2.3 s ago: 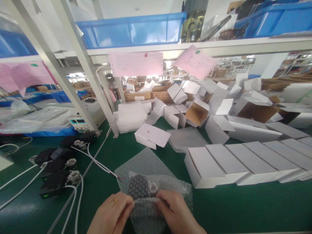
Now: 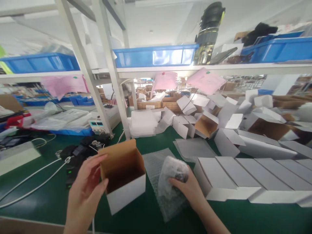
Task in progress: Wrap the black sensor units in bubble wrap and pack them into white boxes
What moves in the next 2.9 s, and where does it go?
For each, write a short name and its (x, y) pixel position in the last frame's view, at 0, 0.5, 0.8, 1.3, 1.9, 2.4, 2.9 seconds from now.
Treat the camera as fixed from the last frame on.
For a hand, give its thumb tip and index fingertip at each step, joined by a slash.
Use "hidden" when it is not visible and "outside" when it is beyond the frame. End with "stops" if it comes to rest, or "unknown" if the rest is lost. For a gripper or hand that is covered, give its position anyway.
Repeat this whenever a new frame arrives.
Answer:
black sensor unit: (175, 177) (157, 193) (142, 207) (142, 202) (141, 206) hidden hidden
bubble wrap sheet: (172, 185) (154, 197) (140, 206) (142, 199) (141, 204) hidden hidden
white cardboard box: (124, 177) (134, 195) (138, 197) (138, 198) (140, 200) (141, 205) (144, 218)
left hand: (108, 173)/(106, 158) (122, 209)/(126, 187) (119, 215)/(125, 186) (129, 231)/(141, 217) (129, 226)/(134, 211) (141, 227)/(143, 211) outside/(138, 208)

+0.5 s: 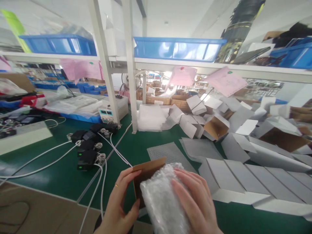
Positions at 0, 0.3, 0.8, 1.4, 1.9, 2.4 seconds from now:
black sensor unit: (166, 184) (152, 194) (154, 190) (152, 193) hidden hidden
bubble wrap sheet: (162, 187) (151, 193) (154, 187) (152, 192) hidden hidden
white cardboard box: (146, 182) (149, 185) (150, 185) (152, 187) (151, 193) (154, 204)
left hand: (132, 193)/(138, 174) (129, 198)/(137, 172) (143, 212)/(153, 203) (139, 209)/(145, 196) (149, 211)/(152, 198) (147, 225)/(149, 195)

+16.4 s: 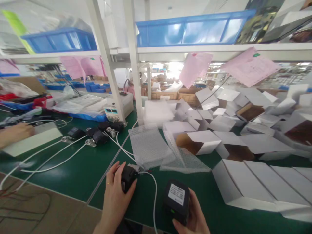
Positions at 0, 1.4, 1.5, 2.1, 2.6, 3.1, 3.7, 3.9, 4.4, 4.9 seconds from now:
black sensor unit: hidden (180, 221) (180, 214) (201, 217) (196, 214) (185, 213) (172, 220) (173, 217) (167, 229) outside
left hand: (132, 179)/(125, 166) outside/(169, 200) outside/(162, 192) outside/(176, 204) outside/(178, 205) (166, 215)/(166, 192) (177, 226)/(167, 200) (167, 207)/(163, 196) (165, 205)/(165, 197) (175, 222)/(170, 209)

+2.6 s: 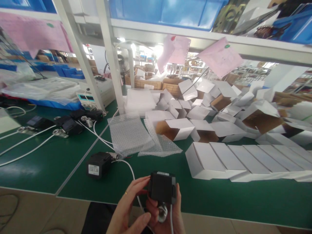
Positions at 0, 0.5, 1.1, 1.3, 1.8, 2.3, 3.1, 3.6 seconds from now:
black sensor unit: (162, 188) (153, 188) (140, 196) (139, 192) (132, 203) (136, 211) (128, 194) (147, 193)
left hand: (147, 211)/(147, 183) (136, 193)/(139, 174) (145, 200)/(140, 181) (135, 186)/(136, 178) (131, 184)/(137, 178) (140, 196)/(140, 188) (125, 174)/(130, 175) (151, 175)/(153, 181)
right hand: (174, 184)/(153, 198) (153, 193)/(155, 177) (145, 221)/(147, 179) (148, 199)/(149, 184) (160, 181)/(161, 196) (161, 182)/(165, 198) (153, 201)/(146, 207) (163, 197)/(159, 183)

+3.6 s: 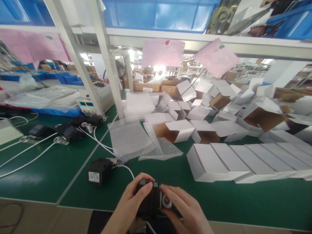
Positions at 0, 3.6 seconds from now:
bubble wrap sheet: (131, 140) (177, 193)
black sensor unit: (149, 199) (157, 185)
left hand: (151, 180)/(154, 186) (156, 214)/(171, 213)

